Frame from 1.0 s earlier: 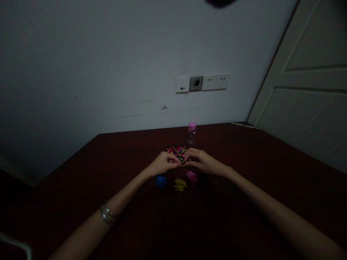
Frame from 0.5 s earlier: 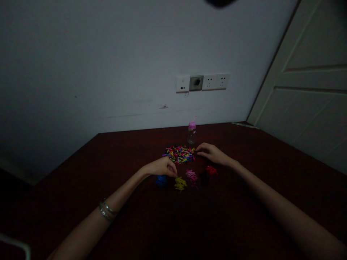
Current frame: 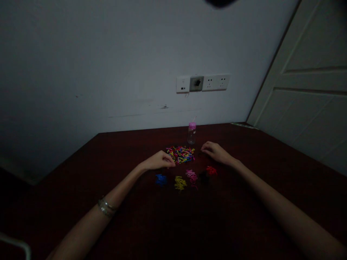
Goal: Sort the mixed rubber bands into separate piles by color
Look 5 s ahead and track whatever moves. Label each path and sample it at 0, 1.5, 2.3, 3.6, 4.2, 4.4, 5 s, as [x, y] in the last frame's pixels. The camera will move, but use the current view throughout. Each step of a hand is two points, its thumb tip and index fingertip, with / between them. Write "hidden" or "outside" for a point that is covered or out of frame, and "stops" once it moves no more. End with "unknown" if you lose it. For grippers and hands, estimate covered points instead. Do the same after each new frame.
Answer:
black rubber band: [200, 151] [199, 150] [202, 174] hidden hidden hidden hidden
pink rubber band: hidden hidden hidden [165, 155] [164, 153] [165, 151] [175, 150]
left hand: [175, 166]/[174, 167] [159, 151]/[159, 154] [159, 153]/[159, 155] [161, 155]/[162, 156] [161, 152]/[163, 153] [161, 151]/[163, 151] [172, 150]/[173, 151]
right hand: [203, 151]/[201, 152] [202, 150]/[202, 152] [206, 172]/[204, 173] [209, 162]/[208, 164] [208, 162]/[208, 164] [209, 162]/[207, 164] [201, 160]/[198, 160]

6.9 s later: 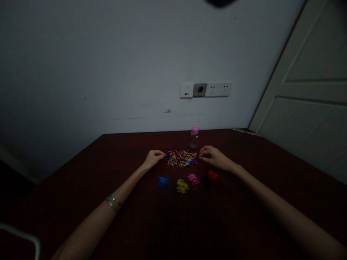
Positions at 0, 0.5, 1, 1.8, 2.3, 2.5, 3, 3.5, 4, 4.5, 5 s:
pink rubber band: hidden hidden [195, 163] [197, 159] [192, 155] [190, 160] [187, 163] [193, 176] [194, 178] hidden hidden
left hand: [165, 155]/[165, 156] [165, 156]/[166, 157] [165, 157]/[165, 157] [165, 157]/[166, 158] [172, 155]/[172, 155] [180, 159]/[181, 158] [184, 163]/[185, 163] [191, 178]/[193, 179] [191, 180]/[193, 179] [169, 152]/[169, 154] [164, 151]/[164, 153]
right hand: [201, 158]/[199, 160] [199, 164]/[199, 164] [198, 163]/[199, 164] [199, 161]/[199, 163] [197, 157]/[195, 158] [194, 163]/[192, 164] [193, 164]/[191, 165] [197, 158]/[195, 159] [197, 158]/[196, 159] [202, 159]/[200, 160] [198, 162]/[198, 162]

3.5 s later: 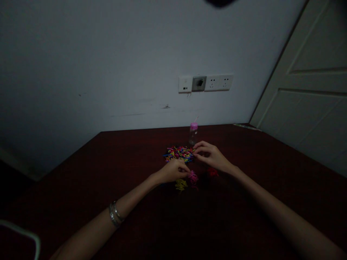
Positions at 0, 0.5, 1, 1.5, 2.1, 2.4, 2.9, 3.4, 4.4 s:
black rubber band: hidden hidden hidden hidden hidden [195, 157] [198, 155] [206, 148] [204, 170]
left hand: [190, 175]/[192, 176] [190, 177]/[192, 176] [168, 149]/[168, 151] [163, 148]/[163, 150] [163, 149]/[163, 150] [163, 149]/[164, 151] [163, 149]/[163, 152] [163, 150]/[163, 153] [164, 152]/[164, 153]
right hand: [196, 155]/[194, 156] [196, 155]/[194, 156] [201, 155]/[199, 156] [197, 158]/[197, 158] [197, 158]/[197, 159] [198, 158]/[197, 159] [201, 155]/[200, 156] [211, 149]/[209, 151] [209, 171]/[207, 172]

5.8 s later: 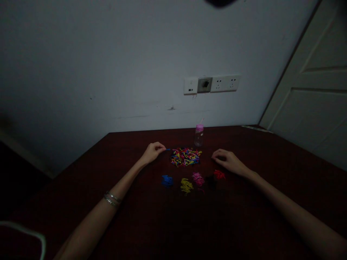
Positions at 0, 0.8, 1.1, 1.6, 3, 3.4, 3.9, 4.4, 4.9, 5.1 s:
blue rubber band: [168, 149] [166, 178] [168, 178] hidden hidden hidden hidden hidden hidden hidden
yellow rubber band: hidden hidden hidden [200, 151] [199, 153] [200, 151] [200, 148] [203, 141] [192, 151] [190, 156]
left hand: [165, 149]/[165, 151] [165, 178]/[165, 178] [166, 177]/[167, 177] [165, 147]/[165, 154] [165, 146]/[166, 154] [165, 146]/[166, 154] [165, 147]/[166, 154] [165, 146]/[165, 152] [180, 150]/[179, 152] [189, 159]/[189, 160]
right hand: [215, 159]/[212, 160] [213, 160]/[211, 160] [213, 160]/[211, 160] [213, 159]/[210, 160] [203, 152]/[202, 153] [203, 151]/[202, 152] [203, 148]/[203, 148] [207, 143]/[206, 143] [196, 152]/[195, 152] [194, 156]/[192, 156]

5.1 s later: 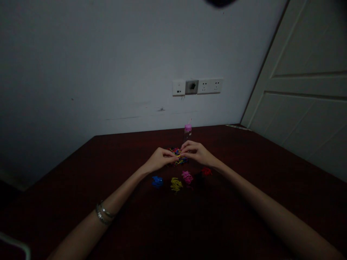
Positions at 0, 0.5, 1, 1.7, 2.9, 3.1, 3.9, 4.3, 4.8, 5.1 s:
yellow rubber band: [179, 156] [178, 157] [174, 178] hidden hidden hidden hidden hidden hidden hidden
yellow rubber band: hidden hidden hidden hidden [189, 151] [190, 150] [177, 154] [177, 158] [175, 161] [176, 170]
left hand: [178, 159]/[178, 160] [176, 160]/[177, 161] [173, 177]/[175, 178] [166, 162]/[165, 164] [154, 150]/[154, 154] [154, 150]/[154, 154] [175, 156]/[176, 156] [176, 159]/[177, 161] [174, 161]/[174, 163] [173, 168]/[174, 170]
right hand: [182, 155]/[181, 156] [182, 157]/[180, 158] [185, 153]/[183, 153] [191, 155]/[190, 156] [192, 152]/[191, 153] [193, 150]/[192, 152] [182, 156]/[181, 157] [181, 158]/[178, 159] [183, 153]/[179, 151] [187, 155]/[185, 154]

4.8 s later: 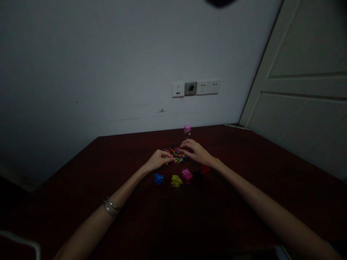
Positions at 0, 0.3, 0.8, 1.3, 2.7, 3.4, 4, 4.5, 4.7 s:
yellow rubber band: [176, 160] [176, 168] [175, 176] [176, 176] hidden hidden hidden hidden hidden
pink rubber band: hidden hidden hidden hidden hidden [185, 153] [180, 159] [182, 159] [186, 165]
left hand: [175, 159]/[175, 161] [174, 166]/[175, 168] [174, 177]/[175, 178] [172, 175]/[175, 175] [163, 150]/[164, 151] [169, 154]/[171, 154] [175, 161]/[178, 162] [175, 159]/[178, 159] [165, 152]/[166, 153]
right hand: [183, 152]/[179, 150] [187, 153]/[185, 152] [192, 154]/[190, 154] [194, 155]/[192, 155] [196, 154]/[193, 154] [190, 156]/[186, 153] [185, 161]/[181, 157] [186, 161]/[185, 160] [188, 164]/[188, 165]

